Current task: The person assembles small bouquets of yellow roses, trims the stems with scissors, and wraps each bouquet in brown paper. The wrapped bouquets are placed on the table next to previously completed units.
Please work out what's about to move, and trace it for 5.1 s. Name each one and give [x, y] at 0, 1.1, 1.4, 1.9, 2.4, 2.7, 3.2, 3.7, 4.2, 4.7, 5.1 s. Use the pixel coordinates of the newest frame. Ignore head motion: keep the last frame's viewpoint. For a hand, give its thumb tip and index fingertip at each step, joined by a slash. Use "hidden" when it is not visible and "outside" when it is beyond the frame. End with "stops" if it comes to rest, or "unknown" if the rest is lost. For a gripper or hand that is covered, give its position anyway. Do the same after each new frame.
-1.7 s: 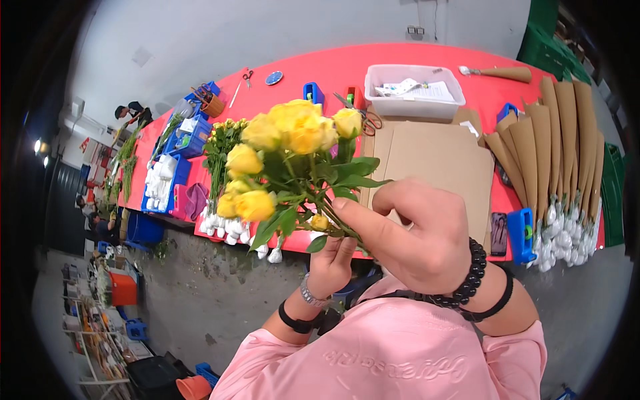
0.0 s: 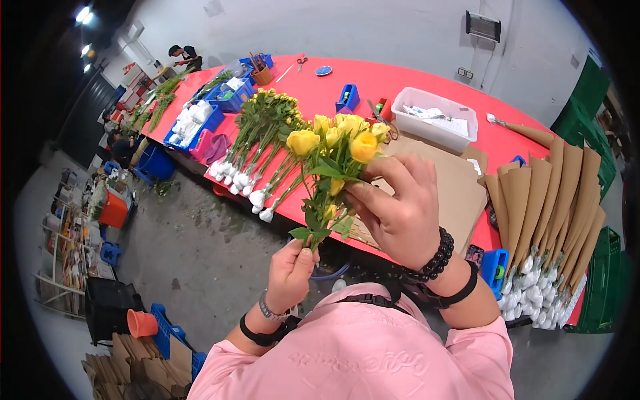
bunch of yellow roses: [332, 175] [267, 166] [242, 170] [243, 167] [263, 151] [281, 172] [370, 190] [406, 169] [416, 164] [411, 186] [401, 205]
brown wrapping paper sheet: [440, 195] [440, 195] [440, 195] [440, 195] [440, 195] [440, 195] [440, 195] [440, 195] [437, 221] [435, 206] [427, 193]
left hand: [308, 249]/[319, 240] [242, 211]/[255, 213] [226, 214]/[241, 217] [224, 218]/[242, 218] [272, 209]/[273, 192] [324, 227]/[332, 212] [421, 252]/[423, 239] [435, 225]/[441, 208] [399, 251]/[410, 243] [396, 235]/[395, 232] [403, 207]/[405, 202]
right hand: [358, 202]/[357, 189] [305, 101]/[306, 100] [288, 207]/[289, 203] [293, 237]/[298, 225] [295, 246]/[300, 222] [360, 265]/[357, 249] [425, 287]/[429, 268] [450, 243]/[451, 236] [451, 228]/[453, 223] [446, 223]/[448, 218] [442, 240]/[442, 235]

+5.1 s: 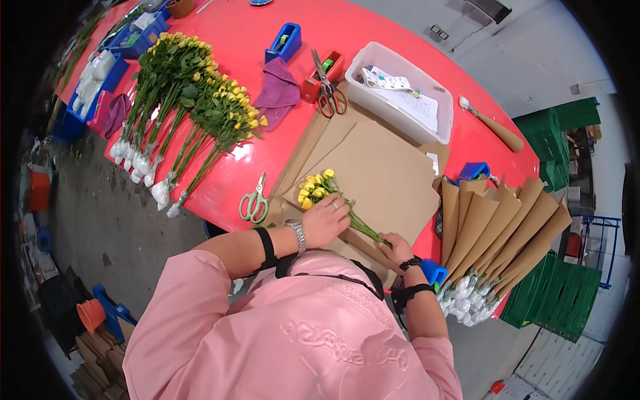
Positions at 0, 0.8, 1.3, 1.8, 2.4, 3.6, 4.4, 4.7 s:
bunch of yellow roses: [338, 205] [359, 205] [348, 236] [343, 272] [363, 294] [337, 308] [350, 322] [350, 323]
brown wrapping paper sheet: [370, 185] [342, 200] [325, 225] [321, 256] [336, 254] [299, 274] [315, 293] [316, 295]
left hand: [342, 226]/[345, 219] [363, 207]/[363, 189] [344, 245]/[348, 236] [338, 284]/[338, 272] [362, 322]/[363, 303] [354, 325]/[353, 312] [350, 333]/[349, 317] [350, 334]/[349, 320]
right hand: [380, 245]/[380, 237] [367, 230]/[387, 219] [367, 250]/[371, 244] [352, 289]/[361, 282] [367, 322]/[378, 315] [387, 318]/[392, 307] [426, 286]/[427, 283] [416, 309]/[418, 307]

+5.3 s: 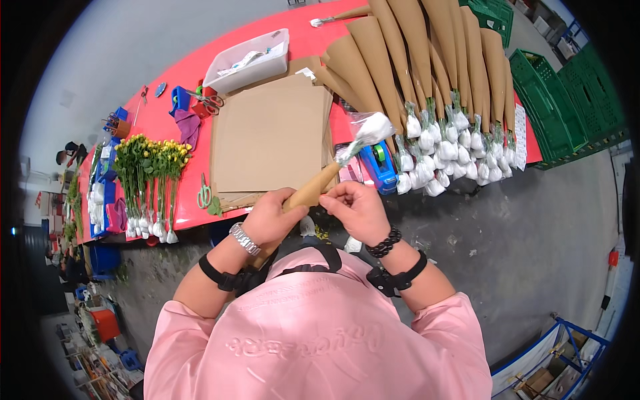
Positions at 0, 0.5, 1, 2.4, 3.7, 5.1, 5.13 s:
bunch of yellow roses: [298, 203] [302, 219] [295, 203] hidden hidden hidden hidden
bunch of yellow roses: [176, 180] [176, 180] [176, 180] [176, 180] [181, 173] [141, 204] [139, 206]
brown wrapping paper sheet: [292, 208] [292, 230] [273, 196] hidden hidden hidden hidden
left hand: [305, 210]/[299, 201] [299, 188]/[319, 226] [340, 234]/[329, 216] [216, 293]/[219, 296] [185, 203]/[182, 204] [187, 241]/[217, 217] [188, 244]/[217, 219]
right hand: [322, 200]/[326, 201] [319, 216]/[331, 200] [357, 236]/[367, 211] [419, 238]/[423, 231] [368, 302]/[373, 301] [242, 257]/[236, 238] [243, 258]/[237, 239]

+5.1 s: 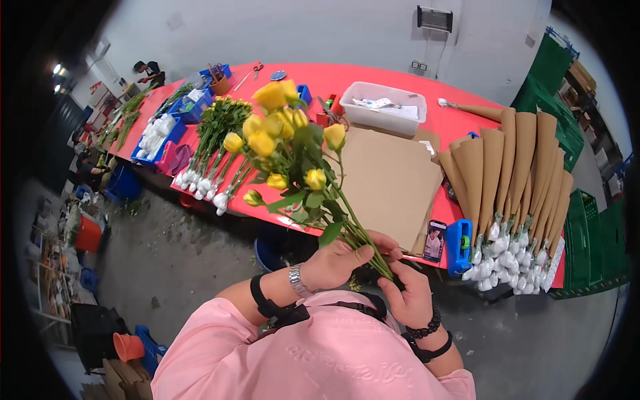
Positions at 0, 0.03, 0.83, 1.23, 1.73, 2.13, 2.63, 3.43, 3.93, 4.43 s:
bunch of yellow roses: [308, 180] [305, 181] [307, 172] [297, 174] [276, 174] [258, 179] [240, 178] [236, 199] [243, 197] [246, 190]
green leaf sprig: hidden hidden [342, 210] [328, 200] [306, 244] [350, 210] hidden hidden hidden hidden
left hand: [372, 249]/[393, 241] [373, 252]/[393, 242] [359, 239]/[365, 233] [341, 237]/[345, 227] [329, 243]/[334, 233] [312, 230]/[312, 223] [285, 222]/[288, 215] [277, 246]/[289, 224] [274, 239]/[286, 221] [267, 237]/[279, 233]
right hand: [381, 282]/[385, 263] [382, 283]/[385, 265] [351, 221]/[360, 204] [333, 210]/[335, 194] [318, 247]/[315, 235] [351, 217]/[352, 204] [300, 259]/[304, 226] [303, 257]/[301, 234] [307, 254]/[303, 232] [297, 257]/[296, 243]

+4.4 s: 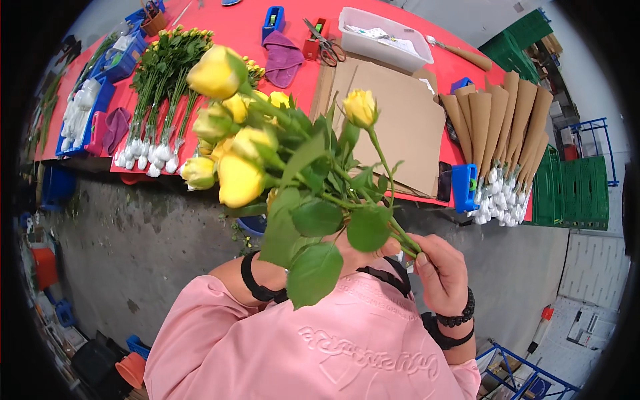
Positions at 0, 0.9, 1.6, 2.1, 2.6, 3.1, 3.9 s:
bunch of yellow roses: [305, 170] [417, 162] [475, 182] [473, 134] [396, 107] [372, 130] [389, 127]
brown wrapping paper sheet: [398, 128] [398, 128] [386, 120] [383, 125] [379, 130] [390, 112] [371, 127]
left hand: [404, 250]/[396, 233] [466, 223]/[459, 227] [401, 191]/[405, 182] [378, 181]/[390, 167] [376, 180]/[379, 172] [384, 150]/[383, 145] [385, 128]/[381, 113]
right hand: [419, 256]/[410, 237] [465, 241]/[456, 222] [472, 213]/[469, 199] [473, 182]/[472, 169] [424, 143]/[423, 133] [402, 158]/[399, 150] [394, 144]/[407, 129]

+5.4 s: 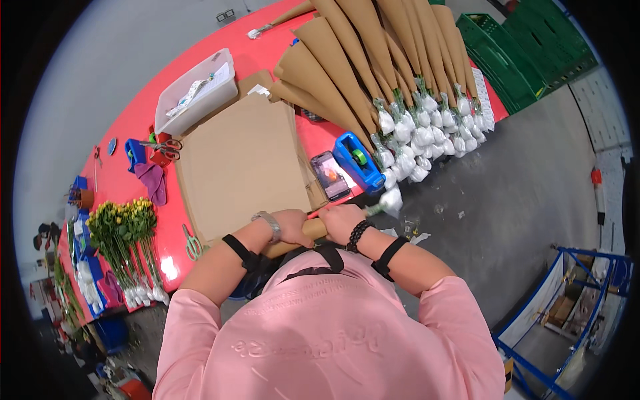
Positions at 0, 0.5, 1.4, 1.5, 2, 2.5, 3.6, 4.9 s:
bunch of yellow roses: [300, 233] [309, 232] [314, 259] [313, 261] [293, 267] [299, 253] [332, 259] [464, 49]
brown wrapping paper sheet: [290, 237] [282, 233] [302, 269] [301, 272] [285, 278] [297, 260] [327, 272] [461, 38]
left hand: [308, 244]/[302, 230] [336, 249]/[321, 233] [337, 265]/[322, 257] [338, 267]/[321, 258] [311, 267]/[295, 259] [310, 264]/[299, 261] [315, 230]/[341, 272] [260, 313]/[259, 314]
right hand: [328, 236]/[329, 220] [348, 243]/[352, 228] [343, 249]/[342, 233] [344, 250]/[342, 235] [374, 165]/[376, 158] [384, 193]/[387, 187] [344, 266]/[334, 242] [463, 87]/[470, 81]

